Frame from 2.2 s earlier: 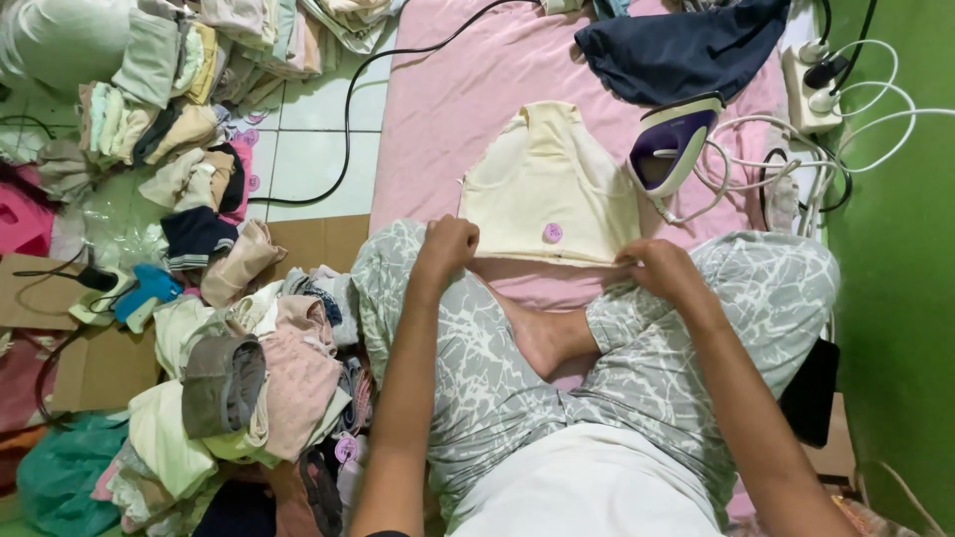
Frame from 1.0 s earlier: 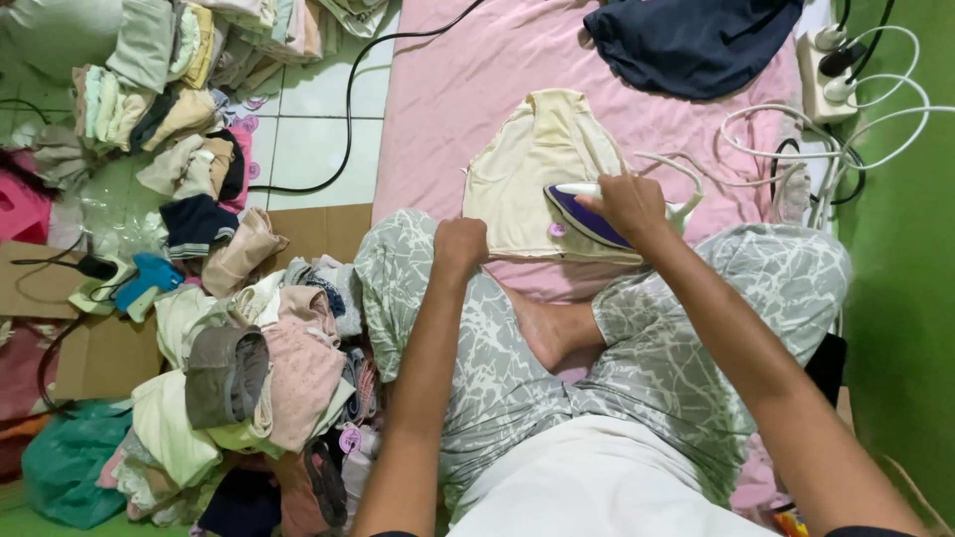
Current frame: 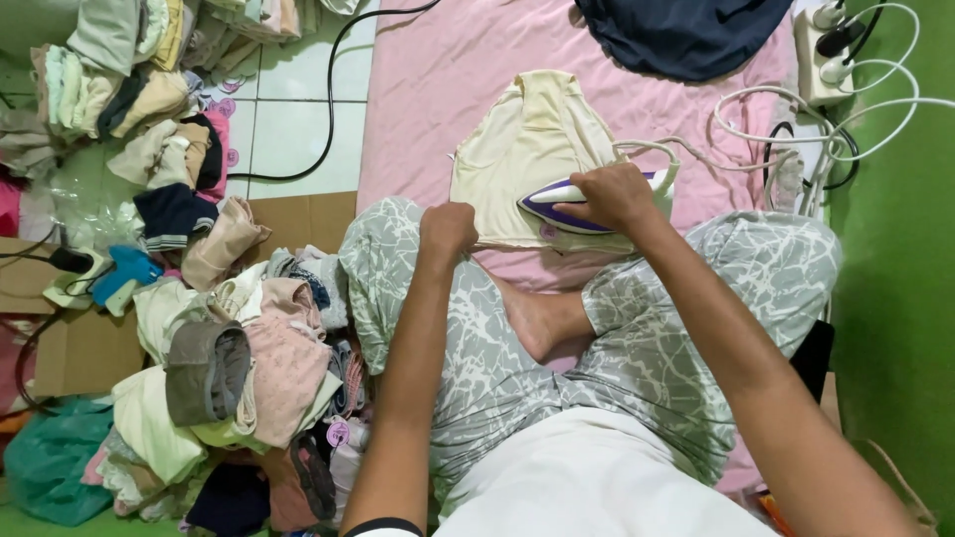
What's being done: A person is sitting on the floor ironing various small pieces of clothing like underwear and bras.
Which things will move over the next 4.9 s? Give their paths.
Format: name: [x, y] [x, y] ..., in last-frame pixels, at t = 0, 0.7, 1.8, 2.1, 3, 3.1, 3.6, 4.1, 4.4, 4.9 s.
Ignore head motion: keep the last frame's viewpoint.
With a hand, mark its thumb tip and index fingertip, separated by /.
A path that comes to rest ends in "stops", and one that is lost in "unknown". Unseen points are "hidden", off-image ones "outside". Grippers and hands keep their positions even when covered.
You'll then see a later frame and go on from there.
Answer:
purple and white iron: [591, 203] [586, 204] [558, 203] [542, 202] [515, 198] [516, 194] [541, 204] [577, 158] [579, 124] [580, 173]
left hand: [468, 237]/[466, 234] [458, 212]/[459, 211] [452, 209]/[453, 210] [454, 210]/[454, 212] [452, 208]/[454, 207] [452, 208]/[453, 208] [455, 209]/[455, 209] [457, 210]/[456, 211] stops
right hand: [561, 212]/[584, 192] [556, 210]/[578, 192] [530, 213]/[551, 193] [514, 213]/[532, 192] [481, 189]/[510, 180] [482, 182]/[512, 176] [510, 212]/[533, 194] [551, 129]/[581, 137] [558, 87]/[588, 95] [548, 168]/[578, 157]

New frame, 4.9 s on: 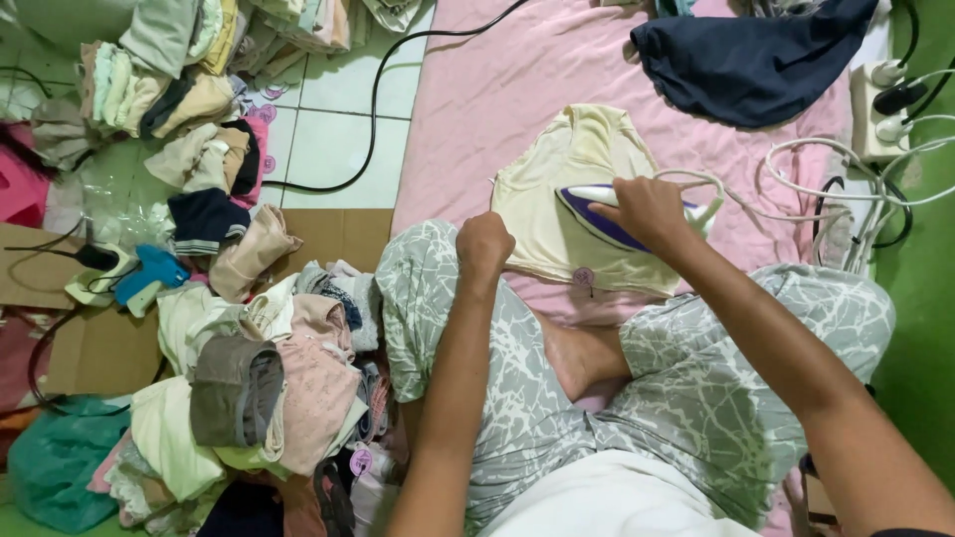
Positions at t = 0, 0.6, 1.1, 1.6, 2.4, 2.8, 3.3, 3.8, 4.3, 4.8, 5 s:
purple and white iron: [627, 216] [647, 246] [635, 249] [628, 249] [626, 247] [623, 243] stops
right hand: [594, 208]/[624, 198] [617, 243]/[645, 230] [601, 258]/[626, 237] [596, 252]/[617, 234] [593, 244]/[615, 229] [592, 234]/[619, 223] stops

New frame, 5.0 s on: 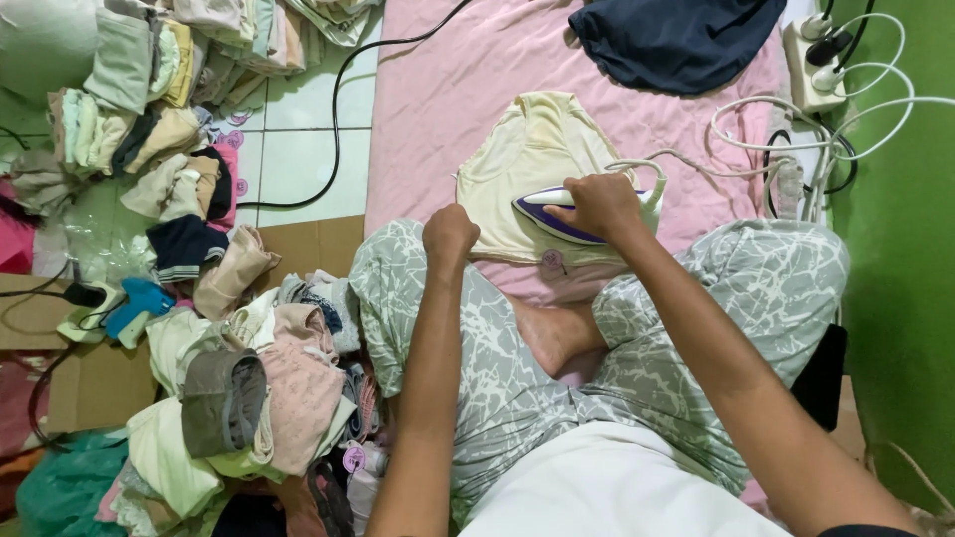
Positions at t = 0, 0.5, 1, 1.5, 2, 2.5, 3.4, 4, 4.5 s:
purple and white iron: [582, 212] [583, 216] [579, 214] [580, 212] [576, 213] [573, 217] [566, 214] [582, 198] [605, 180]
right hand: [553, 211]/[574, 196] [552, 223]/[572, 204] [550, 218]/[571, 202] [548, 216]/[568, 200] [544, 222]/[566, 203] [542, 232]/[561, 211] [535, 216]/[554, 199] [552, 186]/[582, 182] [586, 147]/[620, 152]

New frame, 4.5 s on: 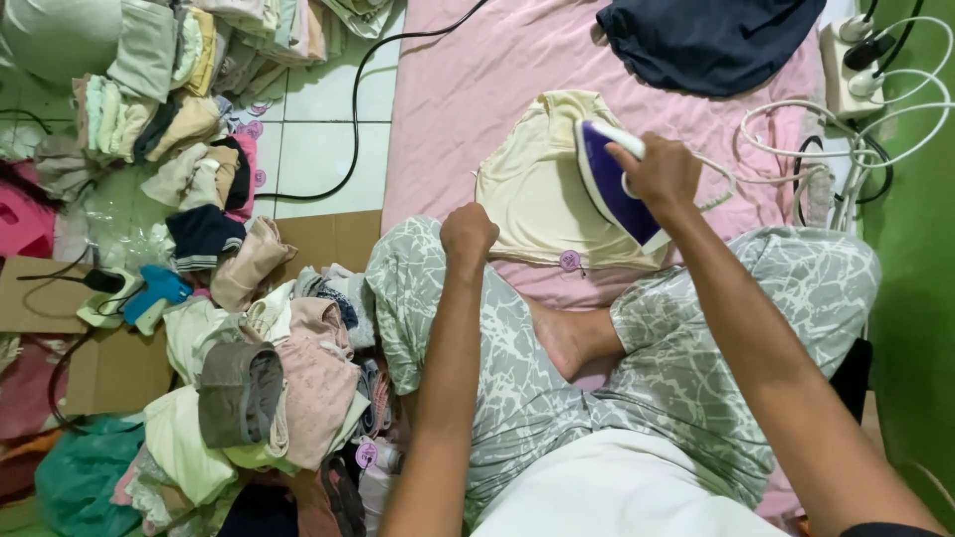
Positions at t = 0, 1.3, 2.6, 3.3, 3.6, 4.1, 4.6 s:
cream underwear with purple tag: [564, 186] [572, 188] [588, 212] [584, 209] [573, 188] stops
purple and white iron: [627, 182] [727, 132] stops
left hand: [484, 228]/[480, 227] [486, 230]/[482, 227] [507, 268]/[505, 271] [498, 197]/[497, 193] [493, 179]/[477, 164] [492, 218]/[475, 205] [491, 226]/[473, 208]
right hand: [609, 147]/[644, 153] [700, 149]/[711, 148] [684, 276]/[678, 270] [682, 187]/[685, 184] [664, 173]/[689, 132] [637, 228]/[645, 205] [686, 170]/[717, 158]

